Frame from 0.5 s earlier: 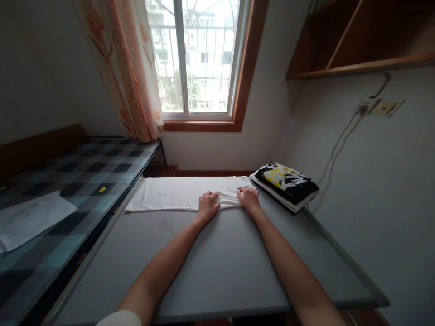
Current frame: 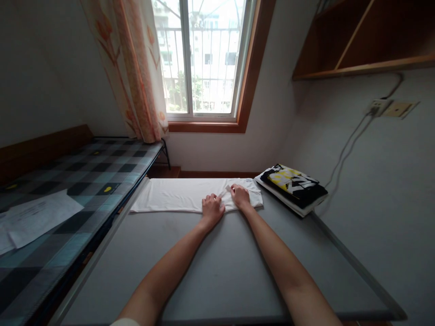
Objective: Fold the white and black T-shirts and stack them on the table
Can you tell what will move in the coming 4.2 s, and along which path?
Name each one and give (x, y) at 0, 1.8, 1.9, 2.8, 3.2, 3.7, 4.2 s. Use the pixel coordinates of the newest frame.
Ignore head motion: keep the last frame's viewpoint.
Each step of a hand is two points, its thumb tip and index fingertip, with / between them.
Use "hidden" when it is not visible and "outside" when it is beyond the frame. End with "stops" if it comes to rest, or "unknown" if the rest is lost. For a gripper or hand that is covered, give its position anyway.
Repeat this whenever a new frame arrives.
white T-shirt: (196, 195) (200, 204) (200, 211) (201, 201) (202, 201) (204, 203) (205, 204)
right hand: (233, 189)/(231, 188) (275, 227)/(270, 225) (280, 233)/(277, 234) (264, 206)/(263, 205) (237, 216)/(235, 205) (250, 217)/(249, 205) (263, 207)/(263, 206)

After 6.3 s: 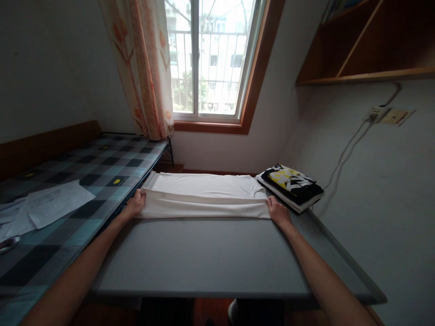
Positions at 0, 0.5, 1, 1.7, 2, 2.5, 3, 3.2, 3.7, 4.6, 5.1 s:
white T-shirt: (206, 196) (207, 196) (206, 196) (205, 210) (207, 210) (207, 217) (205, 217) stops
right hand: (267, 200)/(267, 201) (269, 203)/(270, 202) (248, 206)/(248, 198) (254, 207)/(257, 209) (241, 184)/(240, 185) (232, 172)/(235, 176) (229, 167)/(227, 164) (235, 165)/(232, 165) (250, 193)/(248, 190) (236, 189)/(236, 183) (242, 189)/(242, 185)

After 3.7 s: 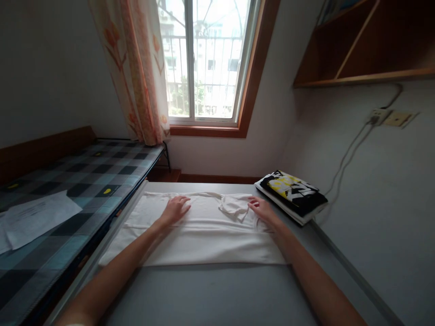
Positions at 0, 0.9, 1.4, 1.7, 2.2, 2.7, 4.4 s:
white T-shirt: (200, 227) (199, 228) (199, 227) (200, 228) (198, 214) (200, 218) (210, 216)
left hand: (190, 206)/(191, 200) (230, 203)/(231, 195) (170, 194)/(172, 190) (149, 194)/(151, 194) (140, 192)/(143, 193) (139, 209)/(139, 213) (168, 197)/(168, 193)
right hand: (248, 203)/(246, 199) (234, 198)/(234, 192) (240, 198)/(239, 194) (250, 195)/(248, 195) (256, 196)/(254, 197) (264, 215)/(260, 216) unknown

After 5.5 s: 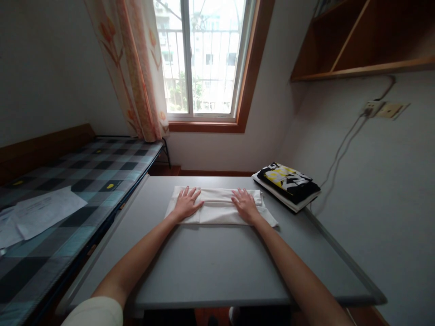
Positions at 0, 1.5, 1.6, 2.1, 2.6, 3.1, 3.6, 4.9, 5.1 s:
white T-shirt: (217, 206) (217, 206) (217, 206) (203, 206) (199, 203) (198, 203) (197, 205) (200, 204) (197, 204)
left hand: (203, 203)/(200, 191) (188, 201)/(188, 193) (188, 201)/(188, 193) (188, 201)/(188, 193) (212, 217)/(218, 216) (211, 219)/(210, 222) (198, 207)/(193, 207) (186, 204)/(193, 199) (182, 196)/(181, 196)
right hand: (233, 199)/(233, 192) (254, 200)/(254, 192) (255, 199)/(255, 189) (219, 188)/(217, 185) (220, 186)/(222, 187) (214, 181)/(214, 182) (205, 190)/(206, 185) (215, 195)/(218, 195) (215, 202)/(219, 204)

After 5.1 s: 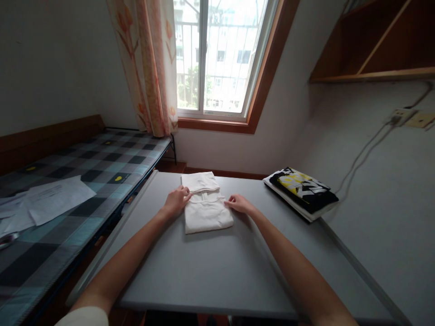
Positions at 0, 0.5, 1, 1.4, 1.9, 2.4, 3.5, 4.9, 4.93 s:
white T-shirt: (205, 204) (205, 203) (204, 201) (204, 200) (204, 201) (206, 204) (213, 189) stops
left hand: (191, 195)/(190, 195) (190, 203)/(191, 197) (196, 223)/(196, 215) (186, 222)/(190, 221) (190, 187)/(190, 188) (194, 191)/(193, 191) (195, 192)/(199, 195) (222, 205)/(225, 197) (223, 204)/(225, 197)
right hand: (224, 204)/(228, 206) (220, 199)/(220, 199) (219, 215)/(217, 208) (228, 219)/(219, 215) (218, 189)/(217, 185) (215, 191)/(216, 189) (229, 193)/(228, 197) (229, 191)/(231, 190) (230, 191)/(232, 191)

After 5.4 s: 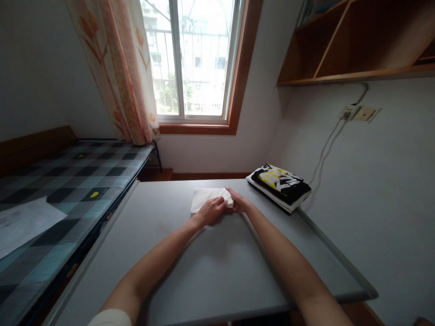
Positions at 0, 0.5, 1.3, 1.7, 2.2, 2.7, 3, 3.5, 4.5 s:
white T-shirt: (210, 199) (248, 162) (281, 176) (278, 174) (281, 177) stops
left hand: (224, 207)/(226, 207) (216, 208)/(219, 204) (218, 210)/(218, 212) (216, 210)/(217, 212) (215, 211)/(217, 206) (204, 208)/(198, 195) stops
right hand: (224, 188)/(223, 198) (256, 157)/(255, 153) (294, 180)/(306, 175) (274, 172)/(278, 167) (241, 187)/(240, 189) (224, 202)/(226, 193) (223, 203)/(225, 193) unknown

